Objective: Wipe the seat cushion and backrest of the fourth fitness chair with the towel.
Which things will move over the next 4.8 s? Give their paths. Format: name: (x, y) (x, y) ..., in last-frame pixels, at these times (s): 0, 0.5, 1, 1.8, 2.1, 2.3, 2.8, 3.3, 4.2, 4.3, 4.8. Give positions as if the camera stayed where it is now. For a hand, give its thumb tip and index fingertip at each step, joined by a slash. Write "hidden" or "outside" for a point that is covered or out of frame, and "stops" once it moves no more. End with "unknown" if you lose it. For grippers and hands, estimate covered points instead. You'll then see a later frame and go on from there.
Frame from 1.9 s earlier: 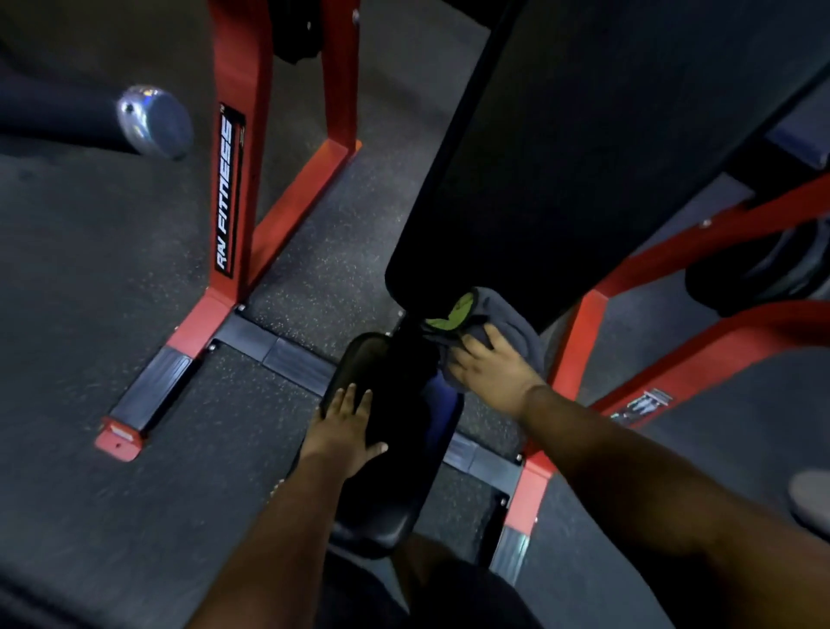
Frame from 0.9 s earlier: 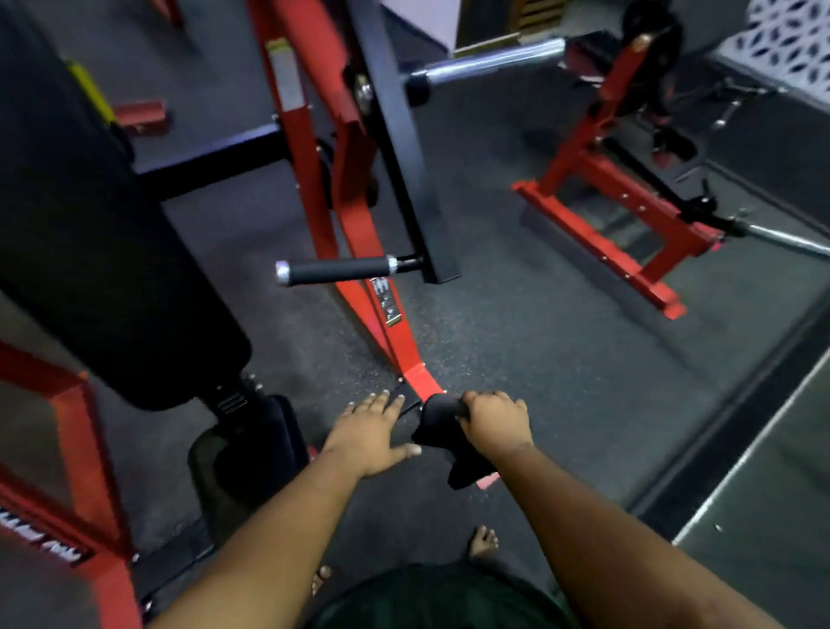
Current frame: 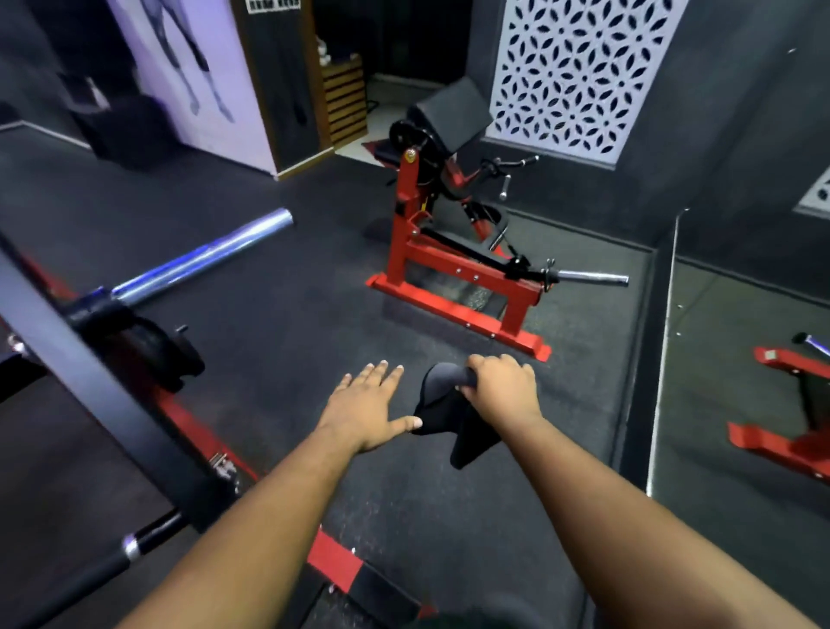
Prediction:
dark gray and green towel: (456, 409) (468, 274) (437, 191) (366, 123) (360, 112) (353, 114) (323, 118) (339, 116) (336, 106) (335, 103) (326, 108)
left hand: (420, 417)/(398, 359) (434, 259)/(409, 223) (413, 179)/(388, 150) (359, 103)/(355, 113) (354, 103)/(358, 113) (344, 104)/(346, 102) (337, 105)/(338, 105) (340, 108)/(341, 104) (332, 96)/(334, 96) (334, 96)/(337, 95) (338, 95)/(341, 96)
right hand: (468, 380)/(474, 378) (474, 245)/(477, 240) (442, 165)/(442, 160) (372, 115)/(378, 105) (361, 110)/(362, 98) (354, 112)/(356, 100) (339, 95)/(342, 103) (343, 101)/(345, 107) (353, 97)/(356, 102) (346, 93)/(349, 98) (339, 91)/(337, 89)

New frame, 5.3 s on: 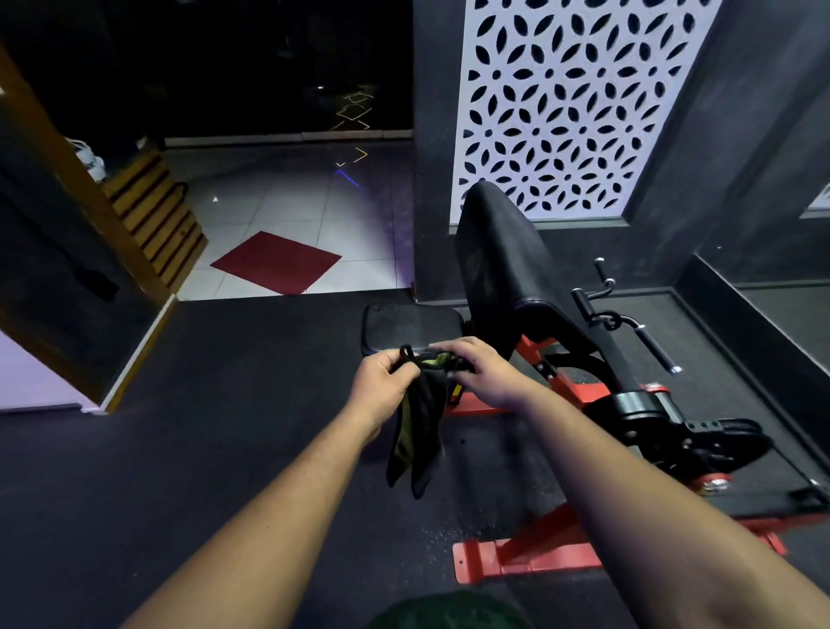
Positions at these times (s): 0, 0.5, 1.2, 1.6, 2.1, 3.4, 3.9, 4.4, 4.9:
dark gray and green towel: (420, 418) (426, 402) (429, 393) (424, 377) (464, 362) (543, 276) (578, 316) (543, 267) (528, 251)
left hand: (414, 371)/(423, 363) (371, 347)/(379, 335) (405, 364)/(411, 369) (387, 349)/(372, 337) (439, 323)/(433, 318) (525, 255)/(523, 238) (526, 259)/(528, 245) (519, 250)/(519, 235) (503, 233)/(500, 223)
right hand: (448, 380)/(435, 355) (470, 350)/(482, 358) (472, 327)/(463, 328) (458, 359)/(480, 351) (503, 343)/(514, 340) (519, 271)/(548, 272) (569, 293)/(578, 309) (548, 265)/(547, 261) (515, 244)/(529, 237)

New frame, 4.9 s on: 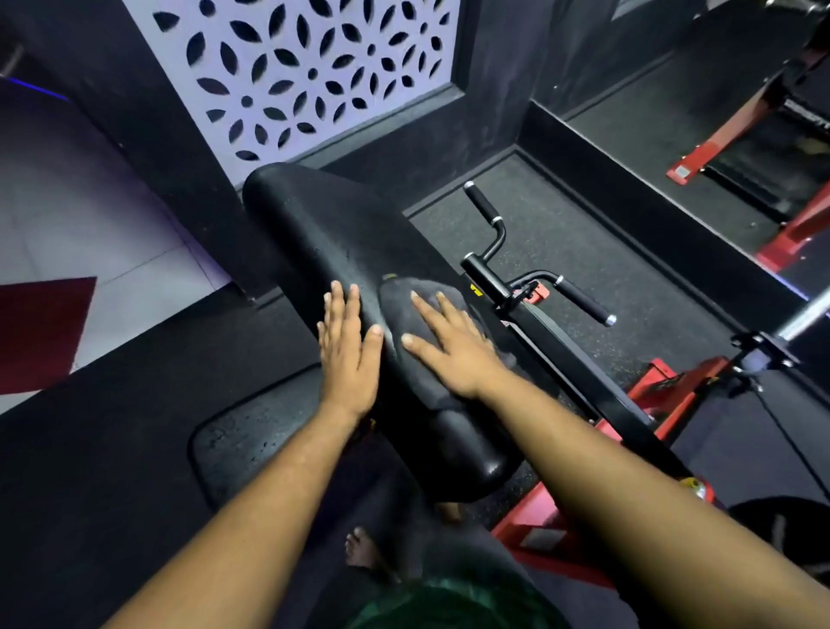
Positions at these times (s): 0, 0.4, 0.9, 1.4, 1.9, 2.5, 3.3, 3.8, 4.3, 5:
dark gray and green towel: (431, 337) (482, 333) (457, 310) (384, 255) (390, 242) (353, 213) (405, 274) (427, 366) (406, 363) (375, 323)
left hand: (373, 326)/(350, 287) (409, 294)/(364, 252) (402, 283)/(361, 252) (377, 239)/(314, 223) (370, 245)/(318, 216) (362, 255)/(310, 223) (356, 272)/(348, 235) (339, 280)/(353, 242) (303, 263)/(352, 242) (261, 226)/(315, 208)
right hand: (404, 339)/(415, 296) (485, 345)/(477, 318) (447, 321)/(444, 284) (371, 256)/(362, 224) (385, 239)/(377, 217) (347, 211)/(339, 190) (401, 276)/(407, 263) (375, 358)/(421, 338) (373, 332)/(421, 336) (369, 277)/(402, 299)

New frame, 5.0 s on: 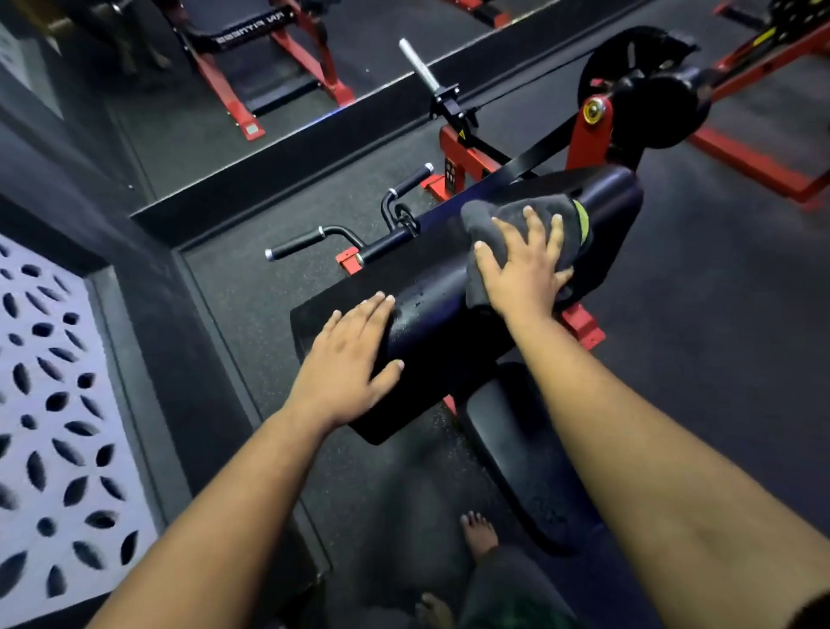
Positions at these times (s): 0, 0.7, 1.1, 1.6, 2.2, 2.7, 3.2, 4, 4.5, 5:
dark gray and green towel: (523, 243) (438, 298) (483, 295) (607, 222) (560, 317) (592, 244) (551, 280) (441, 331) (404, 452) (547, 475)
left hand: (400, 364)/(386, 300) (322, 402)/(339, 336) (389, 356)/(406, 297) (513, 290)/(532, 231) (514, 286)/(531, 233) (508, 288)/(524, 231) (419, 357)/(432, 292) (348, 408)/(348, 341) (324, 454)/(317, 387) (433, 490)/(393, 435)
right hand: (476, 246)/(493, 226) (400, 295)/(432, 269) (475, 267)/(519, 251) (621, 187)/(654, 190) (570, 307)/(565, 310) (566, 255)/(590, 245) (525, 284)/(535, 293) (402, 355)/(434, 334) (395, 458)/(413, 442) (545, 491)/(554, 467)

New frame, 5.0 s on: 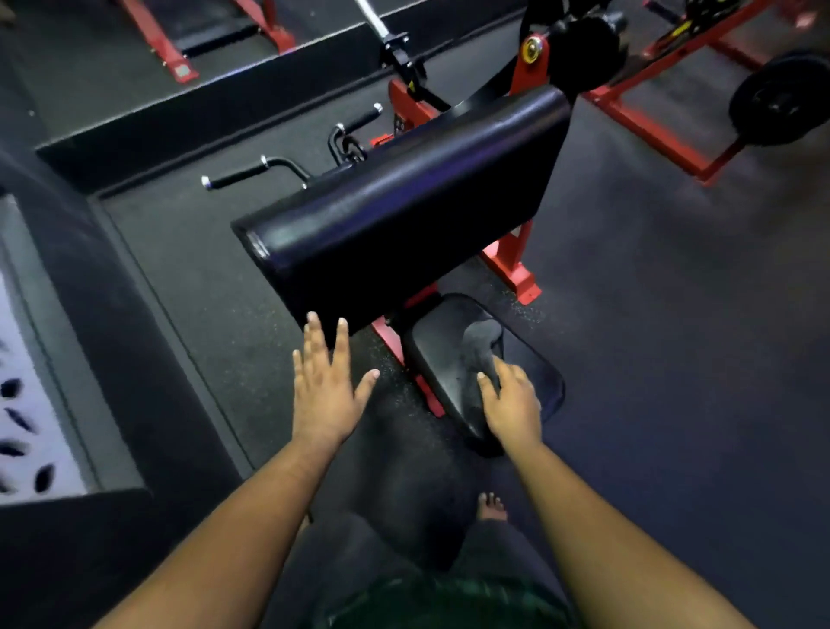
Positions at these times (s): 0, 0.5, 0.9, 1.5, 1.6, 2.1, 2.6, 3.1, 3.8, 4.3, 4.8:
dark gray and green towel: (482, 366) (526, 368) (491, 322) (473, 311) (469, 308) (492, 327) (476, 322) (438, 359) (454, 356) (519, 363) (563, 375)
left hand: (378, 373)/(339, 323) (475, 382)/(447, 359) (462, 373)/(434, 354) (461, 375)/(434, 355) (461, 375)/(435, 355) (461, 375)/(434, 354) (459, 373)/(428, 358) (511, 412)/(474, 423) (530, 446)/(490, 450) (539, 441)/(497, 435) (574, 432)/(526, 423)
right hand: (481, 377)/(489, 360) (506, 393)/(509, 359) (469, 336)/(471, 309) (454, 324)/(453, 299) (447, 319)/(446, 294) (473, 341)/(469, 315) (487, 349)/(466, 325) (447, 382)/(419, 380) (455, 382)/(429, 364) (527, 383)/(503, 361) (583, 387)/(561, 376)

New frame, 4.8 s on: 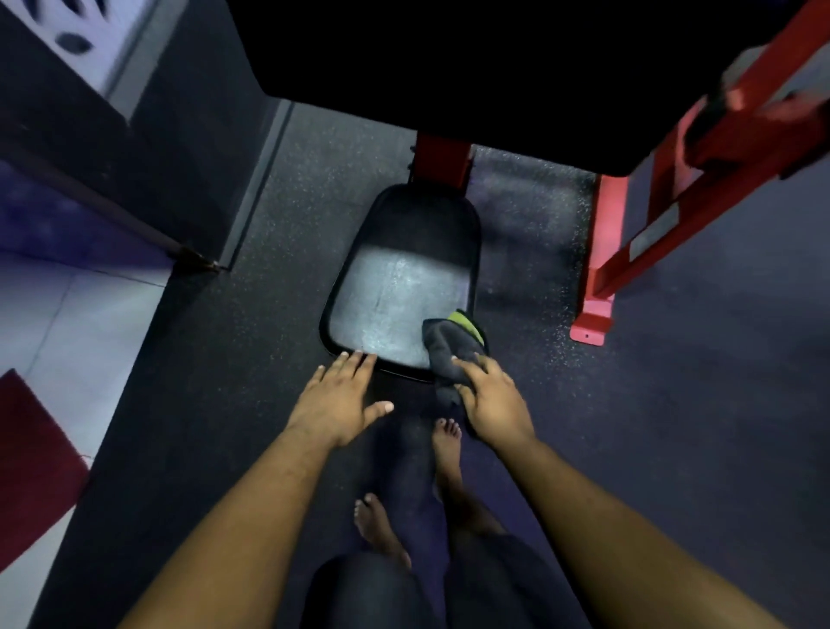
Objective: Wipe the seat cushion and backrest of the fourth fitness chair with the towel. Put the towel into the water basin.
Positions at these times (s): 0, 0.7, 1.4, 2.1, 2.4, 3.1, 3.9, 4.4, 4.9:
dark gray and green towel: (456, 357) outside outside hidden hidden hidden hidden hidden hidden
left hand: (391, 398)/(369, 347) outside/(622, 586) outside unknown
right hand: (459, 385)/(455, 357) outside unknown

